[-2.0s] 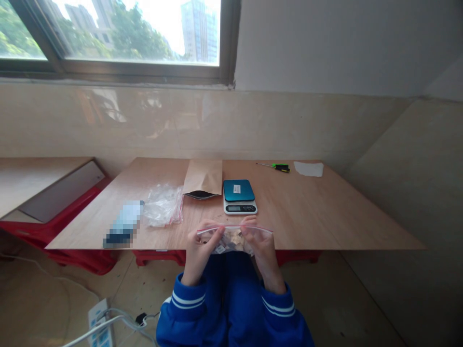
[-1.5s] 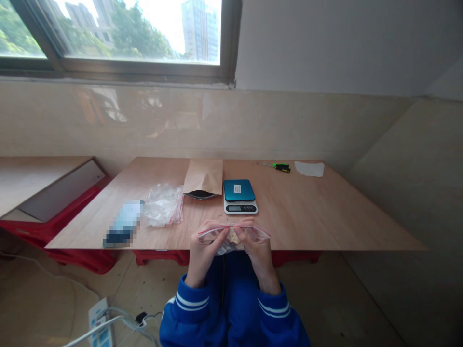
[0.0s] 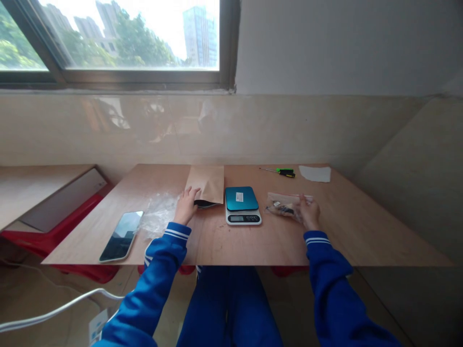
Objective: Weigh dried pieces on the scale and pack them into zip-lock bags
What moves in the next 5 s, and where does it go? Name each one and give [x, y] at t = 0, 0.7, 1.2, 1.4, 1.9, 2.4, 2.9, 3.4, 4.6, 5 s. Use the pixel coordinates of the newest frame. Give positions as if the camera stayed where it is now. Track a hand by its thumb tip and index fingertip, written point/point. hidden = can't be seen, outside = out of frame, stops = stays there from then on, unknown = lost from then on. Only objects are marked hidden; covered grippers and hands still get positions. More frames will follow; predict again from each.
handful of dark dried pieces: hidden hidden hidden hidden [214, 192] [225, 178] [242, 188] [240, 194] stops
left hand: [194, 204]/[199, 189] [203, 180]/[204, 178] [206, 186]/[208, 183] [208, 189]/[209, 185] [205, 184]/[206, 182] [204, 174]/[204, 172] [198, 171]/[197, 170] [198, 175]/[197, 173] [197, 193]/[198, 189] [196, 193]/[198, 189]
right hand: [300, 189]/[298, 198] [263, 189]/[255, 184] [214, 193]/[209, 190] [215, 190]/[211, 190] [217, 195]/[208, 189] [220, 178]/[220, 170] [238, 189]/[239, 182] [248, 191]/[249, 188] [206, 197]/[201, 192] [208, 202]/[204, 196]

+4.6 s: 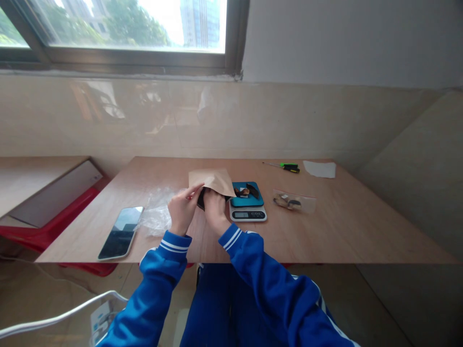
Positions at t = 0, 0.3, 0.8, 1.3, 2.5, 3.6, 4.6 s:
left hand: [200, 189]/[201, 185] [200, 189]/[201, 185] [201, 193]/[202, 188] [202, 196]/[203, 190] [197, 190]/[199, 186] [190, 200]/[197, 194] [170, 217]/[168, 210]

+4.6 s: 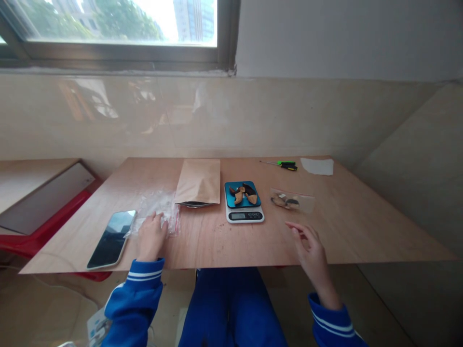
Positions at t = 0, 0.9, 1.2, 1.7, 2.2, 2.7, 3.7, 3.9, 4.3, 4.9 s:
tan dried piece: [239, 198] [239, 198] [239, 198] [239, 198] [239, 198] [239, 198] [239, 198] [239, 198] [238, 197] [219, 213]
tan dried piece: hidden hidden hidden hidden hidden hidden [206, 213] [248, 202] [260, 204] [237, 197]
left hand: [164, 220]/[162, 213] [189, 199]/[193, 193] [190, 190]/[191, 186] [193, 188]/[193, 185] [195, 190]/[196, 187] [194, 186]/[194, 183] [190, 191]/[189, 187] [185, 200]/[188, 196] [236, 202]/[229, 199] [215, 223]/[215, 220]
right hand: [293, 229]/[285, 225] [232, 249]/[221, 247] [208, 219]/[197, 210] [203, 198]/[199, 196] [207, 199]/[201, 194] [207, 202]/[197, 197] [211, 212]/[209, 211] [251, 203]/[249, 203] [262, 203]/[260, 202] [237, 197]/[236, 197]

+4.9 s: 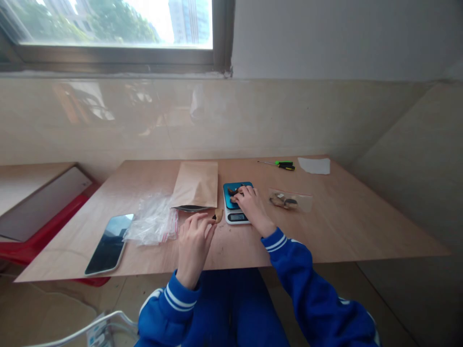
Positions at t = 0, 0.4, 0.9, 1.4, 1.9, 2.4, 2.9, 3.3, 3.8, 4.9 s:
clear zip-lock bag with red seal: hidden hidden hidden [153, 222] [205, 211] [216, 211] [212, 202] [216, 205] [220, 211] [218, 213]
handful of dark dried pieces: [236, 191] [236, 191] [236, 191] [236, 191] [236, 191] [236, 191] [236, 191] [241, 191] [244, 192] [224, 200]
tan dried piece: [218, 215] [266, 240] [282, 227] [282, 227] [282, 227] [282, 227] hidden hidden hidden hidden
left hand: [214, 225]/[214, 222] [261, 246]/[262, 244] [267, 240]/[270, 231] [162, 225]/[163, 220] [211, 243]/[213, 227] [205, 228]/[203, 210] [204, 210]/[202, 195] [209, 208]/[207, 202] [212, 210]/[207, 205] [206, 212]/[202, 211]
right hand: [236, 198]/[235, 198] [276, 206]/[270, 198] [320, 244]/[313, 233] [295, 248]/[288, 239] [216, 227]/[211, 219] [230, 215]/[231, 206] [242, 201]/[242, 186] [247, 194]/[244, 185] [247, 188]/[245, 186] [231, 202]/[227, 190]

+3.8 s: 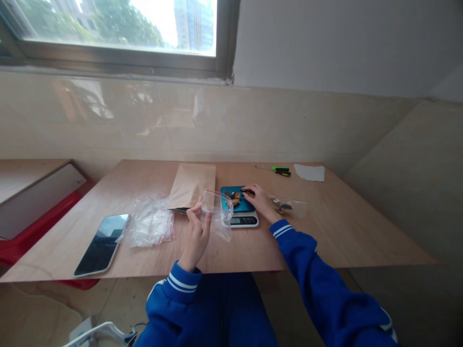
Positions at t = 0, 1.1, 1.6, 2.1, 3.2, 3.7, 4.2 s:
clear zip-lock bag with red seal: [216, 214] [215, 216] [216, 216] [212, 214] [220, 231] [228, 229] [226, 232]
handful of dark dried pieces: [241, 196] [221, 203] [215, 208] [208, 214] [198, 276] [221, 259] [219, 255]
tan dried piece: [234, 201] [235, 200] [232, 184] hidden hidden hidden hidden
left hand: [209, 213]/[204, 208] [203, 215]/[199, 213] [204, 214]/[201, 212] [202, 214]/[198, 212] [194, 218]/[198, 214] [200, 212]/[201, 214] [195, 217]/[197, 216]
right hand: [244, 192]/[242, 190] [227, 205]/[225, 193] [231, 184]/[231, 180] [230, 200]/[231, 198] [243, 222]/[243, 225] [259, 215]/[249, 213] [262, 219]/[254, 222]

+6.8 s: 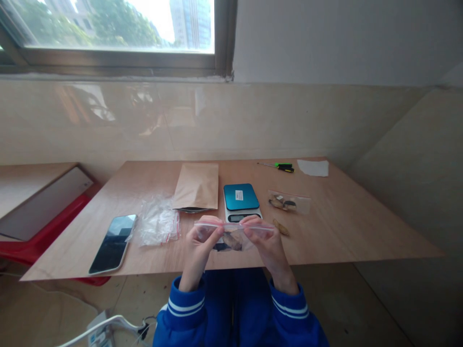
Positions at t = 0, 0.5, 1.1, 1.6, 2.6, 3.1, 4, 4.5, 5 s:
clear zip-lock bag with red seal: [234, 237] [234, 235] [236, 236] [235, 233] [294, 205] [303, 210] stops
handful of dark dried pieces: [229, 242] [230, 240] [232, 243] [233, 240] [295, 207] [295, 208] stops
tan dried piece: [282, 229] [282, 229] [282, 229] [282, 229] [282, 229] [282, 229] [245, 192] stops
left hand: [222, 227]/[221, 226] [223, 223]/[223, 222] [231, 228]/[229, 225] [232, 226]/[230, 227] [200, 209]/[212, 214] [184, 210]/[186, 202] [184, 194]/[188, 188] [195, 191]/[197, 186] [194, 191]/[196, 186]
right hand: [243, 229]/[241, 227] [245, 225]/[245, 229] [240, 226]/[238, 226] [235, 225]/[235, 225] [307, 187]/[319, 184] [290, 206]/[289, 198] [241, 195]/[237, 190] unknown

